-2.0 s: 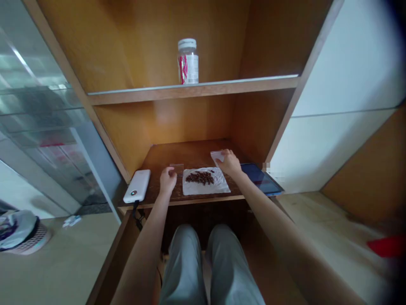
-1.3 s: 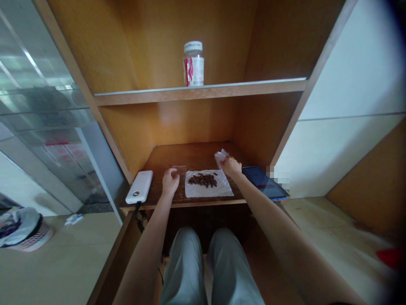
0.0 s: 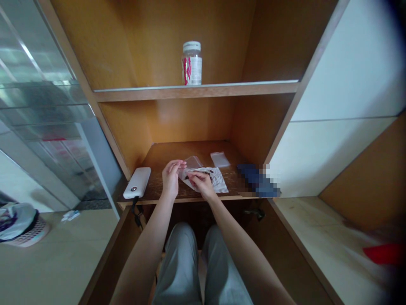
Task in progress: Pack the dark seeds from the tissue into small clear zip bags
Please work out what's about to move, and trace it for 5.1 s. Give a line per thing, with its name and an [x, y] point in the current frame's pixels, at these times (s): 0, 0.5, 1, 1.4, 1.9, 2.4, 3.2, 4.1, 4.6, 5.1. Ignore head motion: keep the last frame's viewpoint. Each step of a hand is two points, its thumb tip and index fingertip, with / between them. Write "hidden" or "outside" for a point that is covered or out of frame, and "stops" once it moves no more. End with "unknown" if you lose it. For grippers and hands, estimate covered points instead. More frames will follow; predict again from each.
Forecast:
small clear zip bag: [191, 167] [186, 172] [186, 174] [186, 176] [185, 178] [184, 176] stops
left hand: [180, 163]/[182, 163] [177, 169]/[180, 172] [183, 176]/[184, 176] [185, 178]/[186, 179] [182, 180]/[184, 181] [180, 177]/[181, 180] [185, 186]/[187, 170] [188, 184]/[185, 169] [187, 181]/[183, 169] [185, 177]/[182, 169]

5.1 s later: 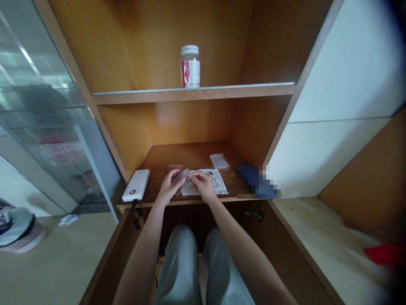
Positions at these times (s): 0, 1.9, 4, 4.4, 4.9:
right hand: [191, 176]/[190, 179] [205, 167]/[202, 167] [192, 166]/[193, 167] [197, 166]/[194, 167] [212, 176]/[212, 178]

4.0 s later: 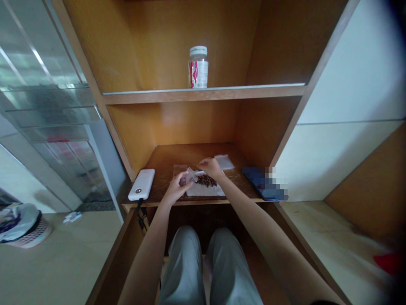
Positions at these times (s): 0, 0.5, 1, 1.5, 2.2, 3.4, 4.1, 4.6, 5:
right hand: [199, 166]/[199, 167] [203, 166]/[200, 167] [219, 177]/[218, 178] unknown

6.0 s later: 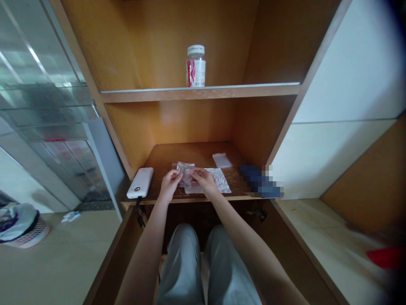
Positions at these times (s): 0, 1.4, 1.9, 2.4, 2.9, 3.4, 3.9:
small clear zip bag: [186, 173] [189, 183] [188, 184] [189, 186] [188, 191] [191, 191] [192, 186]
left hand: [183, 174]/[182, 176] [187, 177]/[188, 177] [185, 176]/[188, 177] [186, 176]/[187, 175] [188, 180]/[188, 180] [189, 180]/[189, 181] [187, 177]/[187, 179]
right hand: [191, 172]/[192, 171] [193, 175]/[192, 179] [193, 175]/[192, 180] unknown

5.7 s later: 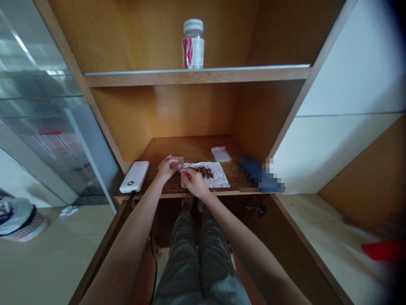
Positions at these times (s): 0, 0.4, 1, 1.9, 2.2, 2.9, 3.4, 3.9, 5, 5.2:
small clear zip bag: [221, 154] [221, 154] [221, 147] [223, 136] [207, 159] [196, 159] [184, 166] [187, 171] stops
right hand: [184, 176]/[178, 173] [203, 158]/[200, 158] unknown

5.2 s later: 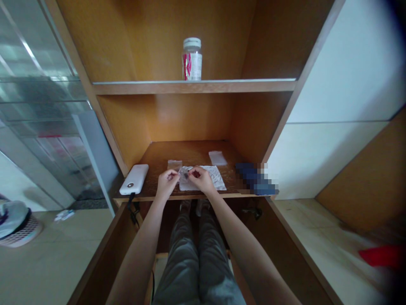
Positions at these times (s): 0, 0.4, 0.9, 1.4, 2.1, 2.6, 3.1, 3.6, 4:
left hand: [179, 176]/[180, 177] [181, 176]/[182, 177] [178, 173]/[179, 174] [178, 179]/[179, 162] [187, 179]/[184, 170] stops
right hand: [190, 175]/[190, 176] [191, 175]/[186, 175] [189, 174]/[185, 171] [185, 176]/[186, 171] [189, 172]/[187, 172] [189, 173]/[188, 173] [190, 172]/[188, 173] [191, 170]/[189, 170] [201, 164]/[197, 164]

